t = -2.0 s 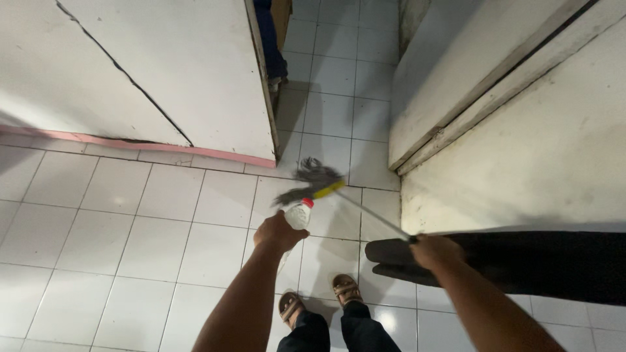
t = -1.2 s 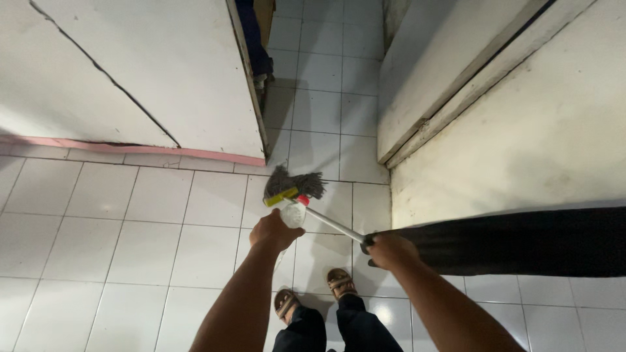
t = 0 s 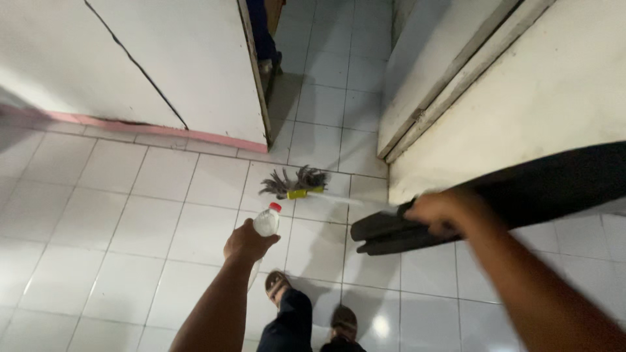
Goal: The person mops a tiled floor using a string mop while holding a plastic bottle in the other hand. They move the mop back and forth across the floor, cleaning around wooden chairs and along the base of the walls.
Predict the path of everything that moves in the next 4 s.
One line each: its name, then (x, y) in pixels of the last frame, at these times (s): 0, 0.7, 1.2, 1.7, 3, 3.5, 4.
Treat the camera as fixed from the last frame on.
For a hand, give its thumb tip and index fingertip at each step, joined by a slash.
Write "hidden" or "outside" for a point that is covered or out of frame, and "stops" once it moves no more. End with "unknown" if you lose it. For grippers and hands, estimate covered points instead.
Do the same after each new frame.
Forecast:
gray string mop with yellow clamp: (304, 193) (299, 183) (362, 190) (245, 201) (247, 211) (316, 193) (219, 291)
clear plastic bottle with red cap: (263, 230) (265, 222) (275, 209) (285, 208) (256, 232) (261, 288) (261, 323)
left hand: (280, 240)/(257, 231) (279, 235)/(257, 221) (285, 224)/(266, 206) (295, 223)/(278, 200) (272, 244)/(244, 226) (280, 292)/(251, 289) (283, 324)/(250, 323)
right hand: (423, 228)/(412, 223) (364, 251)/(371, 254) (403, 268)/(412, 275) (327, 273)/(338, 272) (348, 263)/(356, 260) (378, 233)/(389, 239) (333, 287)/(339, 276)

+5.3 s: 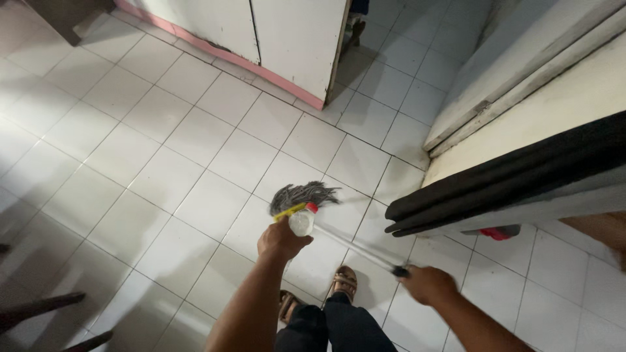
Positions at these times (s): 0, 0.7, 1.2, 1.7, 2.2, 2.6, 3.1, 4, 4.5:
gray string mop with yellow clamp: (290, 211) (285, 183) (287, 166) (366, 131) (373, 73) (359, 83) (357, 87) (400, 84) (421, 80)
clear plastic bottle with red cap: (298, 227) (267, 223) (283, 187) (328, 145) (322, 91) (322, 91) (325, 98) (384, 45) (367, 64)
left hand: (312, 240)/(289, 221) (282, 234)/(258, 222) (298, 198)/(272, 181) (342, 154)/(318, 142) (333, 102)/(314, 90) (333, 101)/(315, 90) (336, 107)/(318, 97) (392, 56)/(380, 45) (382, 72)/(361, 64)
right hand: (400, 277)/(410, 274) (350, 250)/(361, 254) (397, 205)/(405, 201) (426, 170)/(434, 179) outside (435, 95)/(434, 99) (388, 152)/(390, 150) (432, 139)/(431, 136) (448, 136)/(449, 141)

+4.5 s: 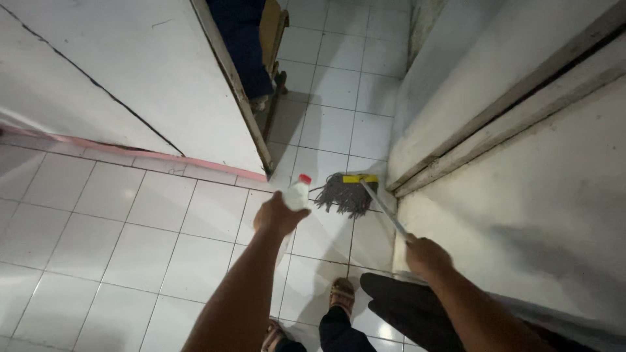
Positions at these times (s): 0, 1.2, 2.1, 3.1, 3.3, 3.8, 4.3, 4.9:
gray string mop with yellow clamp: (360, 179) (308, 161) (318, 156) (319, 155) (300, 156) (348, 166) (313, 187) (306, 214)
clear plastic bottle with red cap: (291, 203) (281, 243) (290, 239) (288, 218) (289, 219) (294, 225) (287, 239) (268, 260)
left hand: (310, 213)/(284, 202) (301, 242)/(277, 233) (309, 237)/(284, 228) (305, 222)/(279, 212) (305, 224)/(281, 215) (312, 229)/(285, 219) (301, 248)/(278, 233) (283, 270)/(260, 253)
right hand: (407, 247)/(410, 245) (364, 230)/(358, 219) (363, 226)/(362, 214) (350, 219)/(352, 205) (368, 214)/(375, 217) (375, 255)/(376, 235) (391, 264)/(385, 247) (331, 304)/(336, 291)

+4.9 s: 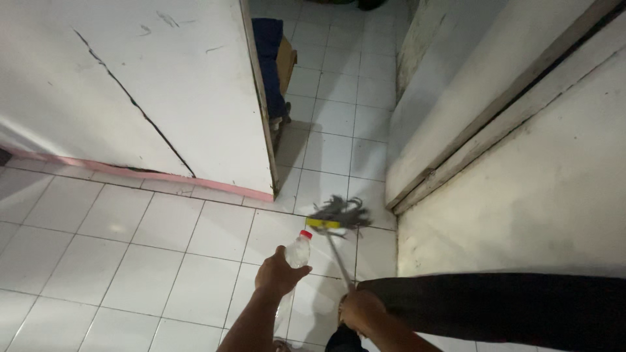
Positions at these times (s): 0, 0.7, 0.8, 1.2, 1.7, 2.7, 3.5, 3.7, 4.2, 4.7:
gray string mop with yellow clamp: (323, 223) (381, 243) (379, 248) (370, 254) (373, 248) (368, 236) (266, 230) (280, 230) (267, 216) (264, 254)
clear plastic bottle with red cap: (294, 262) (287, 270) (294, 271) (312, 286) (291, 286) (262, 309) (279, 326) (286, 328) (290, 324) (273, 321)
left hand: (310, 270)/(285, 257) (303, 281)/(279, 264) (309, 282)/(286, 266) (327, 299)/(305, 279) (308, 296)/(285, 278) (282, 313)/(257, 300) (297, 318)/(266, 316) (304, 315)/(271, 316) (307, 314)/(276, 317) (288, 312)/(259, 311)
right hand: (353, 306)/(355, 296) (406, 307)/(409, 303) (396, 313)/(397, 311) (360, 323)/(361, 315) (372, 331)/(373, 324) (390, 306)/(390, 311) (358, 267)/(353, 256) (385, 260)/(379, 245) (350, 249)/(345, 233) (373, 240)/(367, 230)

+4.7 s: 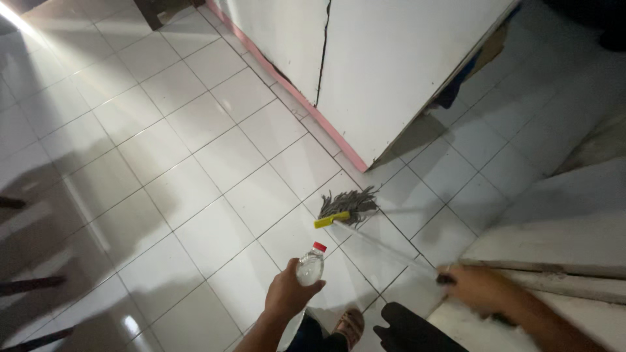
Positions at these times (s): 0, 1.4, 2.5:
gray string mop with yellow clamp: (332, 219) (322, 155) (327, 172)
clear plastic bottle with red cap: (305, 279) (287, 265) (313, 274)
left hand: (323, 283)/(299, 261) (307, 263)/(277, 250) (332, 265)/(297, 264)
right hand: (444, 288)/(442, 273) (412, 229)/(412, 210) (446, 242)/(436, 223)

